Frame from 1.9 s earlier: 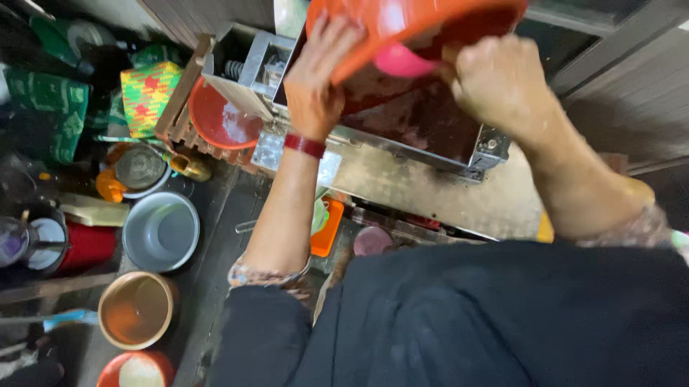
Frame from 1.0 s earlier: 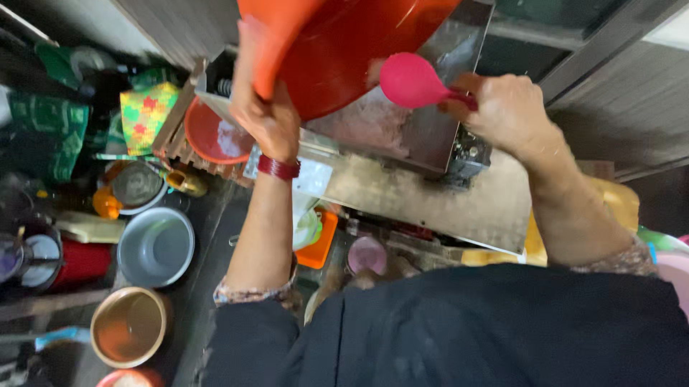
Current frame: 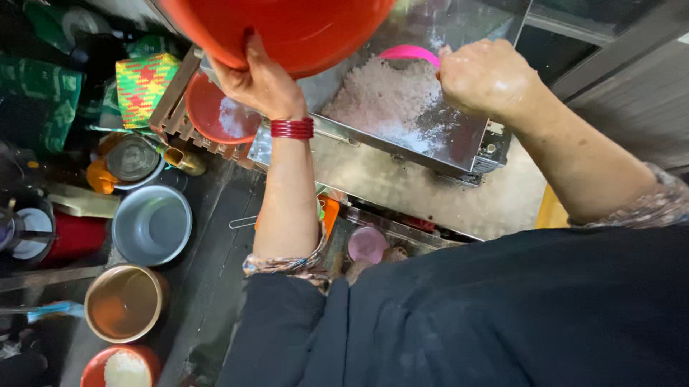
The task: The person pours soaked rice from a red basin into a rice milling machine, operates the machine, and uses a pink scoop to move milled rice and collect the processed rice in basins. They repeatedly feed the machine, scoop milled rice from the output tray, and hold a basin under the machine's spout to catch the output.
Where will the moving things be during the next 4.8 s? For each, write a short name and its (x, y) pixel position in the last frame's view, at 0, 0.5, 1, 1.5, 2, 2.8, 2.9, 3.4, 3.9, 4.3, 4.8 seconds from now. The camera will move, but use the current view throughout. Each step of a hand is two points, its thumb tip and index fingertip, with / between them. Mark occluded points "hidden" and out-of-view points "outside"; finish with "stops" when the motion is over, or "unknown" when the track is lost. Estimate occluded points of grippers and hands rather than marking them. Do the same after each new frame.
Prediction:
large red-orange plastic basin: (282, 24) (256, 26) (201, 52) (154, 214) (160, 276) (213, 233) (212, 242) (192, 271) (181, 232) (186, 217) (203, 205)
pink plastic scoop: (416, 55) (433, 82) (435, 17) (418, 17) (478, 21) (405, 80) (407, 71) (418, 83) (443, 57) (427, 115) (439, 27)
left hand: (248, 34)/(221, 24) (252, 45)/(200, 43) (225, 89)/(209, 79) (190, 259)/(186, 248) (184, 309)/(172, 301) (233, 279)/(208, 285) (232, 288)/(208, 292) (207, 304)/(188, 311) (192, 274)/(174, 269) (196, 254)/(194, 245) (208, 247)/(204, 238)
right hand: (440, 83)/(450, 84) (407, 114)/(410, 107) (452, 42)/(460, 43) (435, 37)/(440, 35) (488, 40)/(495, 34) (419, 78)/(429, 78) (427, 65)/(436, 65) (429, 74)/(435, 75) (465, 65)/(473, 68) (441, 123)/(451, 123) (457, 53)/(460, 56)

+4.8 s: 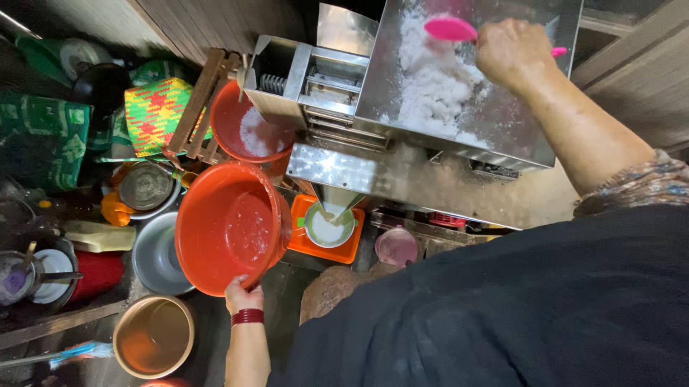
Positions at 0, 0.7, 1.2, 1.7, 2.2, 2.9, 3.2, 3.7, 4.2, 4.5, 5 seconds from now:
large red-orange plastic basin: (233, 227) (223, 235) (233, 227) (231, 235) (234, 234) (238, 228) (239, 228) (236, 231) (238, 241) (234, 234) (242, 241)
pink plastic scoop: (461, 31) (453, 82) (420, 116) (449, 50) (460, 24) (439, 99) (487, 124) (457, 92) (448, 82) (457, 71) (437, 57)
left hand: (242, 269)/(236, 260) (235, 272)/(232, 264) (241, 266)/(238, 256) (239, 272)/(235, 263) (241, 273)/(236, 263) (242, 267)/(237, 257) (245, 269)/(239, 260) (243, 269)/(237, 260) (244, 278)/(238, 270) (241, 272)/(235, 263) (248, 281)/(241, 274)
right hand: (482, 54)/(483, 57) (466, 104)/(473, 99) (444, 117)/(451, 118) (471, 63)/(475, 68) (479, 46)/(484, 48) (469, 106)/(478, 105) (511, 112)/(516, 108) (481, 86)/(484, 84) (481, 82)/(473, 82) (483, 62)/(480, 65) (454, 51)/(461, 52)

